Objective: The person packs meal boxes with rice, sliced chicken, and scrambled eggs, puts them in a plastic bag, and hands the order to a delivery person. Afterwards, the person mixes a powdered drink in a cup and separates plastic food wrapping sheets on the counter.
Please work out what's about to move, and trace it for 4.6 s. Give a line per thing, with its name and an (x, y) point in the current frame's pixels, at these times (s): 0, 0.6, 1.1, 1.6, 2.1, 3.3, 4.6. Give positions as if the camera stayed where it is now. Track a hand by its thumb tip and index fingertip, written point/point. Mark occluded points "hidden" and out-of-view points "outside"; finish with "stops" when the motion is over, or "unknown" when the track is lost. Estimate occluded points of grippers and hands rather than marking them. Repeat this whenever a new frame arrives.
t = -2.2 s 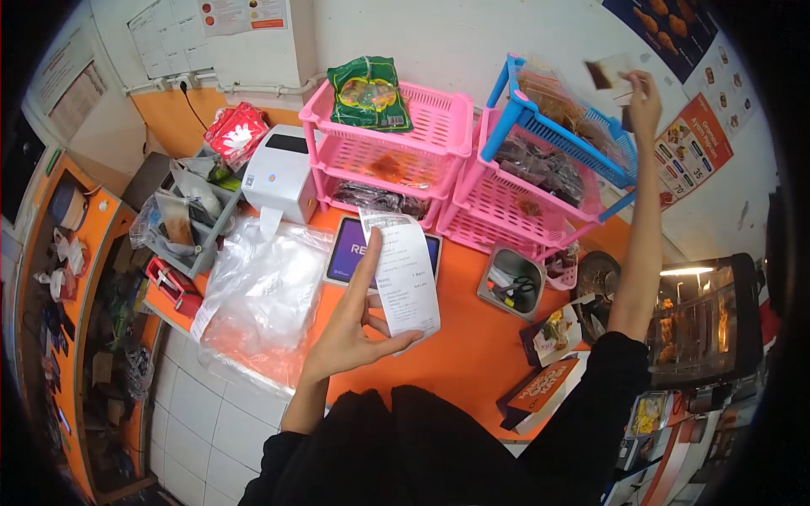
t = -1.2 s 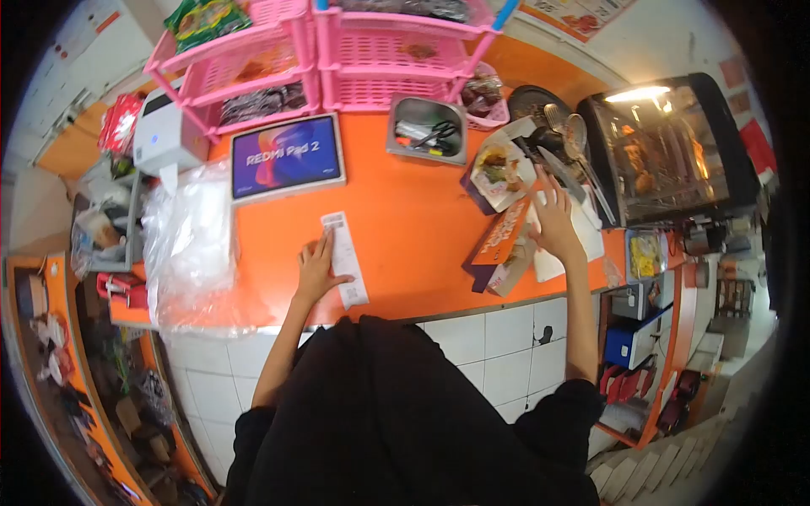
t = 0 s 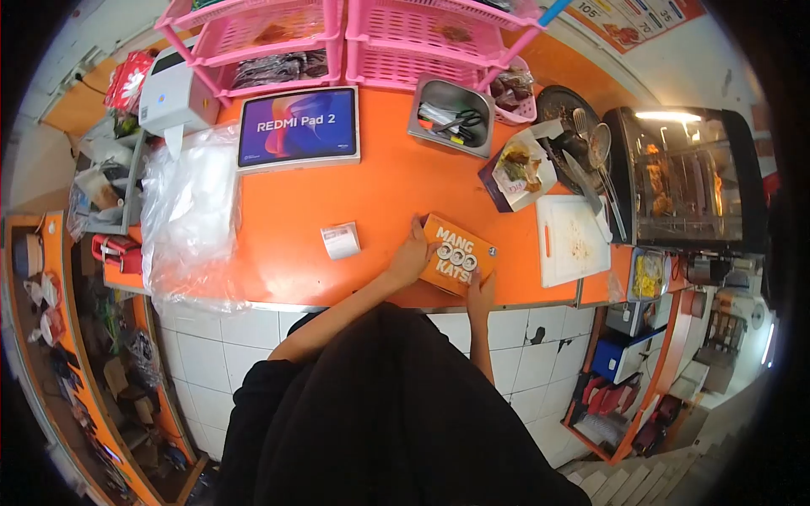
orange Mang Katsu meal box with egg: (456, 256) (461, 260) (453, 262) (459, 251) (458, 248) (313, 197) (316, 196)
orange Mang Katsu meal box: (518, 171) (518, 171) (518, 171) (518, 171) (518, 171) (442, 229) (445, 233)
left hand: (441, 242)/(417, 219) (439, 239)/(424, 245) (414, 281)/(467, 257) (435, 261)/(473, 265) (432, 262)/(472, 261) (382, 207)/(381, 174) (422, 220)/(412, 200)
right hand: (481, 270)/(490, 262) (504, 277)/(495, 273) (471, 299)/(470, 295) (480, 286)/(484, 282) (500, 276)/(510, 272) (477, 233)/(473, 217) (476, 252)/(476, 256)

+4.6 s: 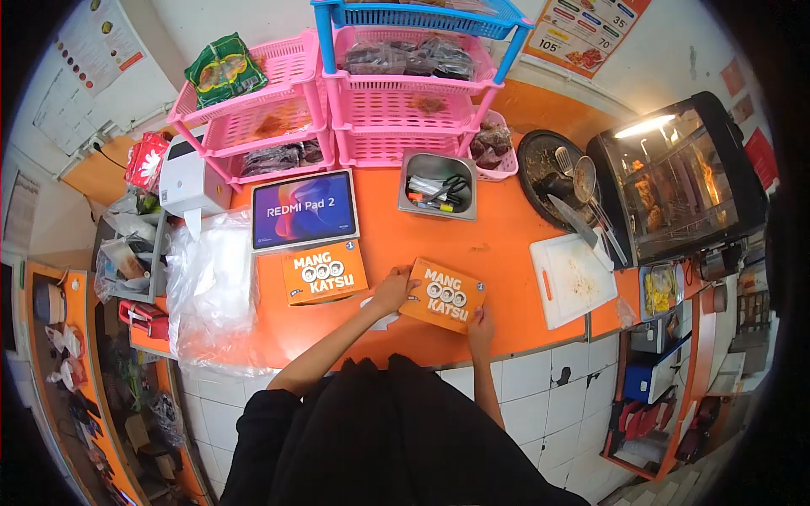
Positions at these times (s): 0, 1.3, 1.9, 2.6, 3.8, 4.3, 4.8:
orange Mang Katsu meal box: (443, 295) (452, 284) (444, 288) (303, 261) stops
clear plastic carrier bag: hidden hidden hidden (214, 338) (186, 347) (165, 399) (133, 398)
left hand: (421, 286)/(411, 268) (436, 303)/(464, 295) (437, 303)/(440, 280) (212, 337)/(208, 323) (206, 347)/(209, 340) (181, 354)/(183, 348) (139, 407)/(140, 409)
right hand: (475, 308)/(477, 311) (481, 319)/(482, 305) (445, 314)/(440, 271) (305, 295)/(274, 256) (171, 362)/(179, 364) (124, 381)/(134, 400) (165, 272)/(158, 266)

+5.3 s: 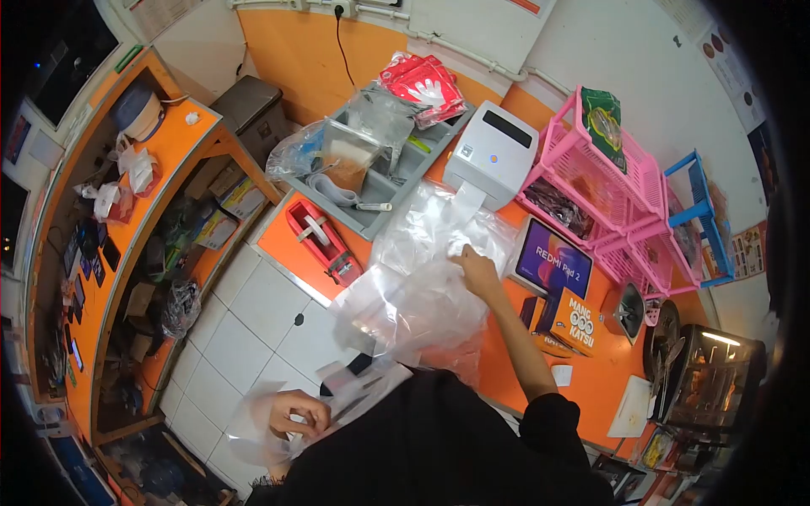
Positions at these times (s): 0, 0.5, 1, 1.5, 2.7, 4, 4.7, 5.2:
clear plastic carrier bag: (316, 405) (244, 364) (289, 397) (269, 320) (356, 308) (428, 281) (526, 367) (533, 388)
clear pack of plastic bags: (424, 278) (426, 277) (418, 284) (478, 286) stops
left hand: (312, 427)/(320, 435) (178, 362)/(175, 362) (266, 404)/(263, 406) (324, 341)/(305, 346) (386, 398)/(382, 403) (426, 257)/(414, 274) (475, 330)/(509, 315) (517, 353)/(523, 347)
right hand: (460, 271)/(460, 264) (497, 224)/(493, 215) (478, 238)/(470, 230) (304, 349)/(324, 335) (357, 296)/(343, 278) (412, 322)/(402, 312) (498, 375)/(492, 353) (585, 366)/(590, 329)

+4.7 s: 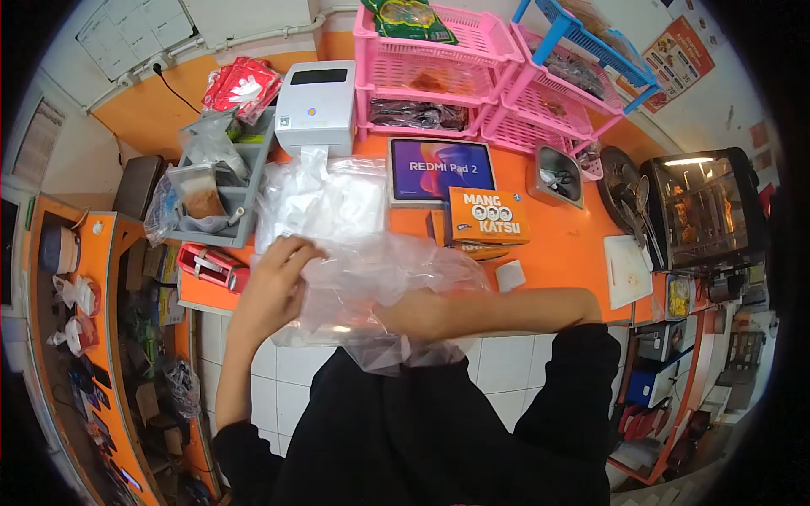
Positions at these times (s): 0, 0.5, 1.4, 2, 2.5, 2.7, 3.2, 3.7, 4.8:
white paper receipt: (510, 275) (510, 275) (510, 275) (510, 275) (510, 275) (510, 275) (510, 275) (510, 275) (432, 306)
orange Mang Katsu meal box with egg: (445, 237) (445, 237) (445, 237) (445, 237) (462, 234) (471, 231) (436, 264) (437, 299) (437, 299)
orange Mang Katsu meal box: (487, 216) (485, 214) (466, 231) (450, 306) (456, 283) (456, 283) (456, 283) hidden hidden
clear plastic carrier bag: (392, 297) (448, 310) (430, 321) (445, 294) (451, 298) (448, 292) (438, 292) (441, 288) (437, 309)
left hand: (309, 286)/(328, 255) (414, 281)/(416, 272) (385, 243)/(405, 249) (411, 242)/(405, 253) (406, 274)/(389, 271) (413, 277)/(397, 269) (396, 244)/(389, 250) (388, 239)/(375, 251) (431, 336)/(416, 314)
right hand: (363, 319)/(349, 298) (501, 260)/(479, 217) (464, 266)/(498, 180) (462, 325)/(459, 296) (469, 258)/(441, 217) (477, 252)/(459, 199) (435, 293)/(458, 230) (555, 253)/(541, 283) (443, 303)/(445, 306)

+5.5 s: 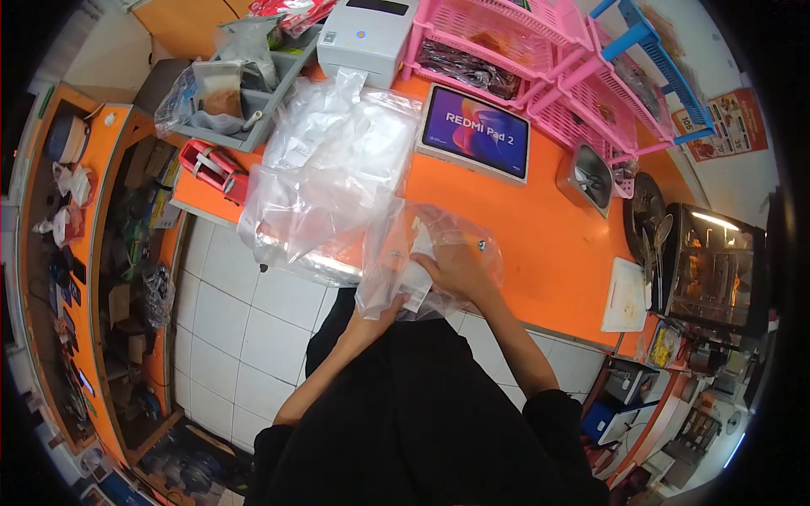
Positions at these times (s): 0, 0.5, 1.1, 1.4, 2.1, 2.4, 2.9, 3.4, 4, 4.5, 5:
white paper receipt: (418, 266) (423, 245) (449, 263) hidden hidden hidden (413, 251) (209, 400) hidden hidden (65, 346)
orange Mang Katsu meal box with egg: (437, 259) (437, 259) (437, 259) (437, 259) (437, 259) (437, 259) (418, 268) (232, 380) (140, 368) (87, 338) (78, 328)
clear plastic carrier bag: (428, 263) (431, 261) (453, 259) (461, 270) (443, 248) (433, 244) (411, 256) (214, 379) (118, 372) (68, 342) (54, 334)
left hand: (408, 293)/(397, 271) (392, 337)/(396, 330) (377, 200)/(368, 189) (467, 289)/(471, 258) (430, 225)/(450, 219) (452, 248)/(443, 219) (434, 248)/(421, 234) (234, 352)/(220, 333) (127, 361)/(121, 348) (66, 335)/(67, 331) (61, 331)/(57, 330)
right hand: (415, 262)/(420, 210) (411, 279)/(415, 221) (528, 335)/(523, 304) (454, 233)/(448, 198) (549, 191)/(543, 171) (577, 162)/(577, 155) (543, 221)/(540, 222) (174, 409)/(172, 410) (101, 397)/(96, 401) (56, 350)/(54, 354) (36, 315)/(38, 318)

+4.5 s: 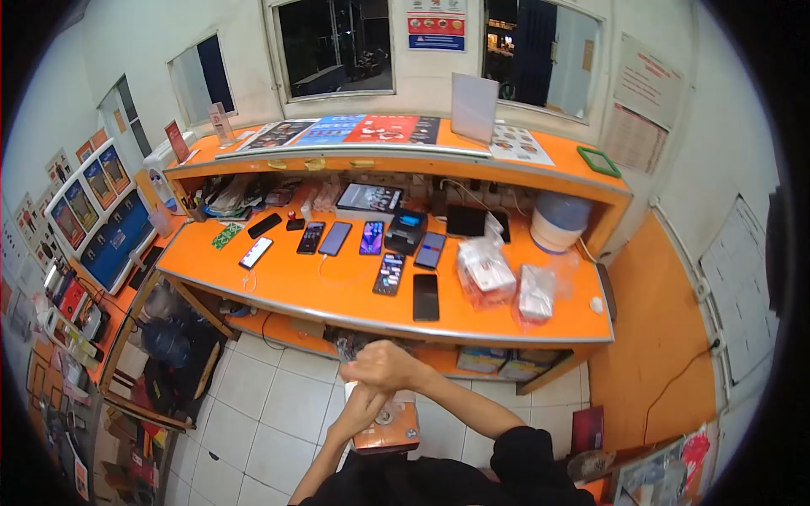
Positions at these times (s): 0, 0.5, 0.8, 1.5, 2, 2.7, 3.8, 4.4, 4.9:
orange Mang Katsu meal box with egg: (383, 420) (346, 293) (340, 277) stops
clear plastic carrier bag: (377, 402) (334, 255) (335, 257) (328, 255) (323, 250) (323, 260) (322, 255) (322, 253) (319, 248)
left hand: (386, 393)/(391, 388) (342, 269)/(339, 255) (339, 258)/(338, 246) (331, 252)/(331, 248) (320, 252)/(324, 242) (328, 259)/(326, 259) (322, 258)/(327, 247) stops
right hand: (358, 378)/(348, 371) (366, 225)/(363, 228) (360, 264)/(357, 262) (341, 259)/(340, 257) (328, 253)/(328, 251) (337, 257)/(336, 257) (346, 251)/(345, 251) (343, 252)/(343, 252) (325, 255)/(326, 258)

